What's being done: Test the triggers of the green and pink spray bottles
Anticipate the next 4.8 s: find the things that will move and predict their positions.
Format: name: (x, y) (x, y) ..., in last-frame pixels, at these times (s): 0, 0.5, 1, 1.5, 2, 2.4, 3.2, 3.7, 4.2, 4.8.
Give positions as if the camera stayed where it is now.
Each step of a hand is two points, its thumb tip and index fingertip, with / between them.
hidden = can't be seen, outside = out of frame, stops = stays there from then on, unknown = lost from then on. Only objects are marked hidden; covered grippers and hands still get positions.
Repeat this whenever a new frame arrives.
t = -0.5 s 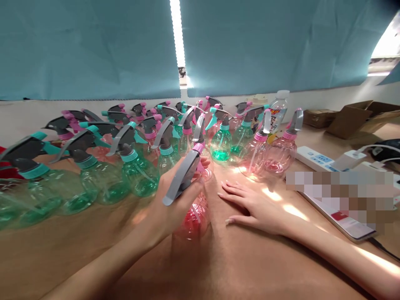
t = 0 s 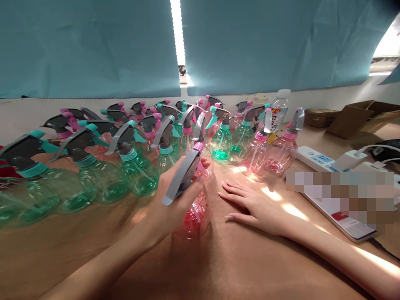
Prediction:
left hand: (201, 179)/(211, 160) (200, 180)/(211, 162) (200, 180)/(211, 163) (200, 178)/(211, 160) (201, 178)/(212, 160) (206, 179)/(207, 176) (203, 179)/(206, 174) (203, 181)/(210, 164) (204, 179)/(212, 161) (204, 180)/(212, 161)

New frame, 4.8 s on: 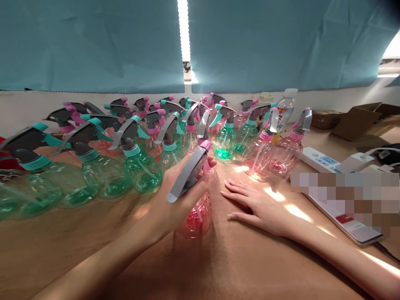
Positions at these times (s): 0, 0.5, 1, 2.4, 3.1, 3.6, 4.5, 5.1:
left hand: (209, 178)/(217, 159) (209, 177)/(217, 159) (210, 176)/(218, 158) (211, 171)/(211, 179) (210, 176)/(214, 168) (212, 175)/(214, 170) (210, 176)/(213, 172) (211, 176)/(211, 175)

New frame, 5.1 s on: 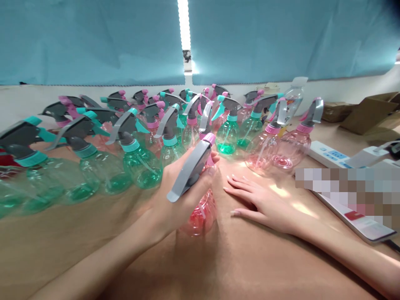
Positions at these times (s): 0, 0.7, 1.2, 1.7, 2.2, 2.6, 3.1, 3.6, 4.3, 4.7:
left hand: (213, 172)/(213, 170) (210, 173)/(215, 179) (212, 174)/(215, 169) (210, 175)/(211, 171) (212, 174)/(213, 171) (213, 174)/(211, 173) (212, 173)/(211, 174) (212, 177)/(216, 168) (208, 178)/(217, 180) (206, 177)/(207, 177)

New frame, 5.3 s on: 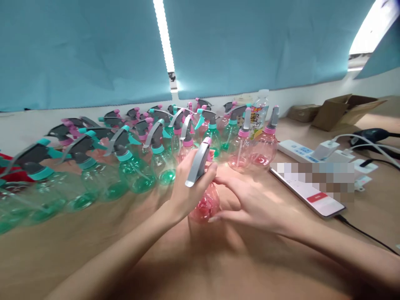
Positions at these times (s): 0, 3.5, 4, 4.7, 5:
pink spray bottle with grey head: (203, 187) (214, 147) stops
pink spray bottle with grey head: (241, 144) (241, 144) (241, 144) (245, 170) (227, 186)
right hand: (214, 218)/(206, 181) (249, 144)/(253, 135) (233, 137)/(244, 130) (239, 175)/(244, 166) (210, 217)/(219, 174)

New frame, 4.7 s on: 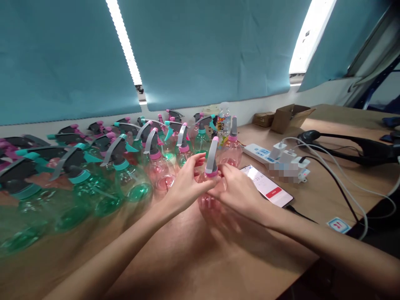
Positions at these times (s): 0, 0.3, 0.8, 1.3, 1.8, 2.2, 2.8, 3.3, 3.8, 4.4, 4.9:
pink spray bottle with grey head: (211, 179) (192, 199) (153, 214) (142, 217) (140, 219) (142, 215) stops
left hand: (219, 177)/(209, 158) (207, 183)/(202, 168) (157, 197)/(163, 174) (147, 200)/(143, 203) (143, 201)/(135, 205) (146, 200)/(144, 198) (146, 203)/(140, 198) (145, 202)/(143, 198) (147, 203)/(142, 197) (144, 203)/(140, 198) (146, 199)/(152, 189)
right hand: (206, 185)/(211, 176) (176, 234)/(185, 187) (171, 244)/(165, 203) (182, 242)/(174, 211) (184, 241)/(177, 210) (186, 232)/(181, 207) stops

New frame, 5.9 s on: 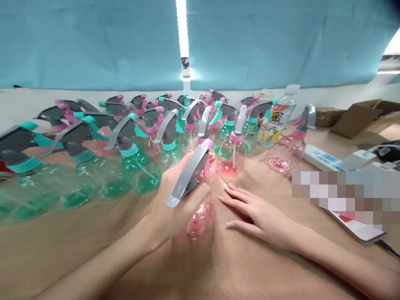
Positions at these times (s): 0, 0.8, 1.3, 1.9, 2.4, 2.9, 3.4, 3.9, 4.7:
left hand: (200, 186)/(199, 182) (200, 185)/(197, 183) (199, 186)/(196, 184) (202, 183)/(206, 179) (203, 180)/(210, 178) (204, 180)/(213, 168) (204, 180)/(213, 169) (205, 180)/(212, 172) (204, 181)/(204, 179)

